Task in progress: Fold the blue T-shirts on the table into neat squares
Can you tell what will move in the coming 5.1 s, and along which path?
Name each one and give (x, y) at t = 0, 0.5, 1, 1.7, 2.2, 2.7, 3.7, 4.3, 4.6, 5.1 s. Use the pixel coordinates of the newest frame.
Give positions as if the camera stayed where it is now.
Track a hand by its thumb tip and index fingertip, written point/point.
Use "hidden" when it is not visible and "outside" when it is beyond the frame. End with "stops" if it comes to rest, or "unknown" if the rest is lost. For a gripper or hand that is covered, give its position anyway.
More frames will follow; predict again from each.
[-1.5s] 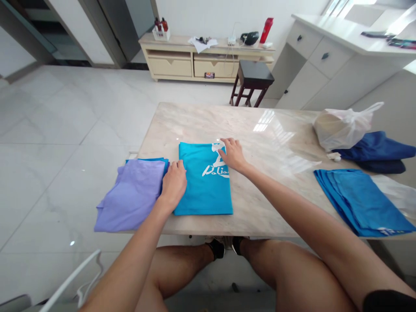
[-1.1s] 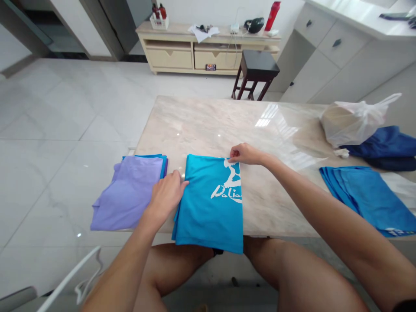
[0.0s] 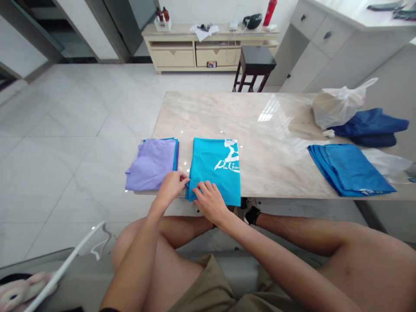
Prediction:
turquoise T-shirt with white script: (215, 170) (214, 170) (213, 170) (210, 173) (212, 175) (239, 162) (276, 190) (237, 173) (231, 171) (234, 170)
left hand: (188, 180)/(188, 183) (194, 173)/(190, 186) (188, 174)/(186, 180) (190, 161)/(188, 163) (204, 169)/(192, 170) unknown
right hand: (193, 200)/(193, 194) (191, 196)/(190, 199) (223, 193)/(218, 189) (239, 175)/(238, 171) (227, 171)/(229, 174) (283, 150)/(275, 149) (359, 173)/(326, 166) (261, 149)/(266, 153) (234, 175)/(235, 172) (217, 182)/(213, 185)

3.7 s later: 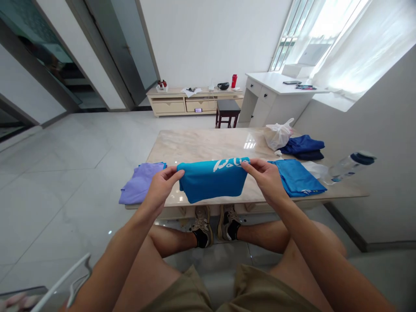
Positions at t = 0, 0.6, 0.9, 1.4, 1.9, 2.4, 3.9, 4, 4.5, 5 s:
turquoise T-shirt with white script: (213, 179) (208, 182) (205, 181) (207, 180) (206, 183) (209, 184) (173, 201) (155, 184) (141, 184) (142, 186)
left hand: (188, 170)/(186, 172) (188, 171)/(184, 173) (188, 182)/(187, 184) (192, 185)/(193, 188) (194, 184)/(189, 187) (203, 185)/(198, 175) (166, 195)/(166, 192) (148, 181)/(148, 178) (129, 194)/(124, 193) (139, 172)/(138, 166)
right hand: (240, 163)/(240, 165) (222, 163)/(227, 167) (207, 184)/(208, 183) (194, 191)/(191, 193) (210, 185)/(208, 187) (217, 185)/(216, 174) (181, 191)/(186, 194) (164, 179)/(173, 181) (147, 198)/(154, 194) (153, 169)/(155, 167)

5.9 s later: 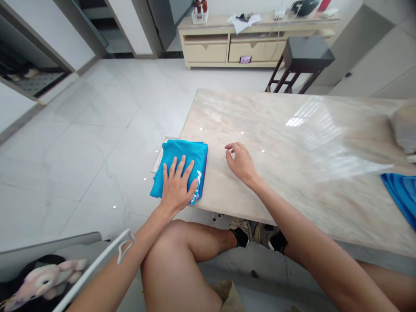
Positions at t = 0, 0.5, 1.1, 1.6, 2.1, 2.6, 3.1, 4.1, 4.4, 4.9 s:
turquoise T-shirt with white script: (180, 169) (192, 145) stops
blue Yantai Marathon T-shirt: (402, 195) (402, 195) (402, 195) (402, 195) (402, 195) (402, 195) outside (298, 153) (272, 176) (295, 161)
left hand: (196, 178)/(194, 160) (208, 154)/(205, 140) (331, 304)/(305, 258) outside/(310, 273) (292, 298)/(309, 278) (363, 293)/(331, 281) (361, 214)/(336, 204) (281, 164)/(273, 132) (268, 175)/(266, 155) (278, 142)/(277, 143)
right hand: (228, 151)/(224, 149) (263, 168)/(264, 155) outside outside outside outside outside (363, 137)/(351, 146) (305, 165)/(311, 171) (374, 145)/(373, 155)

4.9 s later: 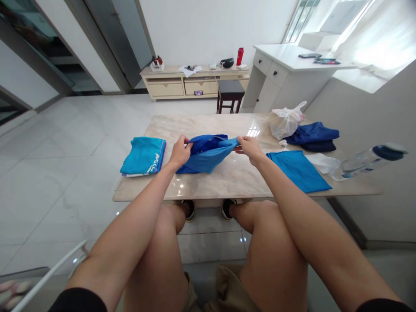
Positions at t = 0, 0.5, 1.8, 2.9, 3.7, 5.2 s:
blue Yantai Marathon T-shirt: (206, 153) (219, 160) (213, 158) (212, 175) stops
left hand: (191, 143)/(190, 144) (181, 137)/(177, 140) (189, 145)/(181, 141) (143, 138)/(142, 139) (184, 148)/(180, 144) (189, 169)/(187, 160)
right hand: (238, 137)/(236, 142) (256, 144)/(262, 139) (251, 130)/(248, 124) (289, 113)/(283, 116) (239, 143)/(240, 139) (230, 168)/(232, 159)

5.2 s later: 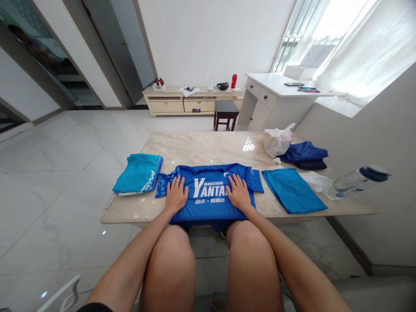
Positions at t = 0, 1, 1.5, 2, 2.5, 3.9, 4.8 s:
left hand: (186, 187)/(184, 177) (186, 187)/(184, 177) (186, 187)/(184, 177) (186, 187)/(184, 177) (186, 187)/(184, 177) (187, 178)/(188, 170) (179, 176)/(177, 170)
right hand: (227, 186)/(229, 176) (228, 186)/(229, 177) (227, 186)/(229, 177) (228, 186)/(229, 177) (228, 186)/(229, 177) (229, 176)/(229, 167) (257, 173)/(263, 176)

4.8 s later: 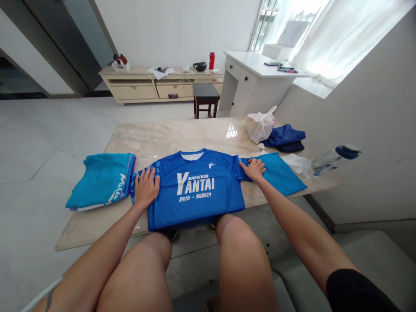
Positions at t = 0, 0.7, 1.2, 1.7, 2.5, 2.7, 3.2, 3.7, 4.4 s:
left hand: (157, 176)/(154, 168) (157, 175)/(154, 168) (157, 176)/(154, 168) (157, 176)/(154, 168) (158, 177)/(154, 169) (154, 182)/(152, 175) (142, 183)/(134, 183) (149, 174)/(146, 171) (173, 175)/(173, 172)
right hand: (242, 162)/(248, 163) (245, 157)/(247, 156) (222, 152)/(220, 149) (222, 163)/(225, 164) (211, 169)/(212, 159) (218, 166)/(218, 158) (236, 169)/(235, 165) stops

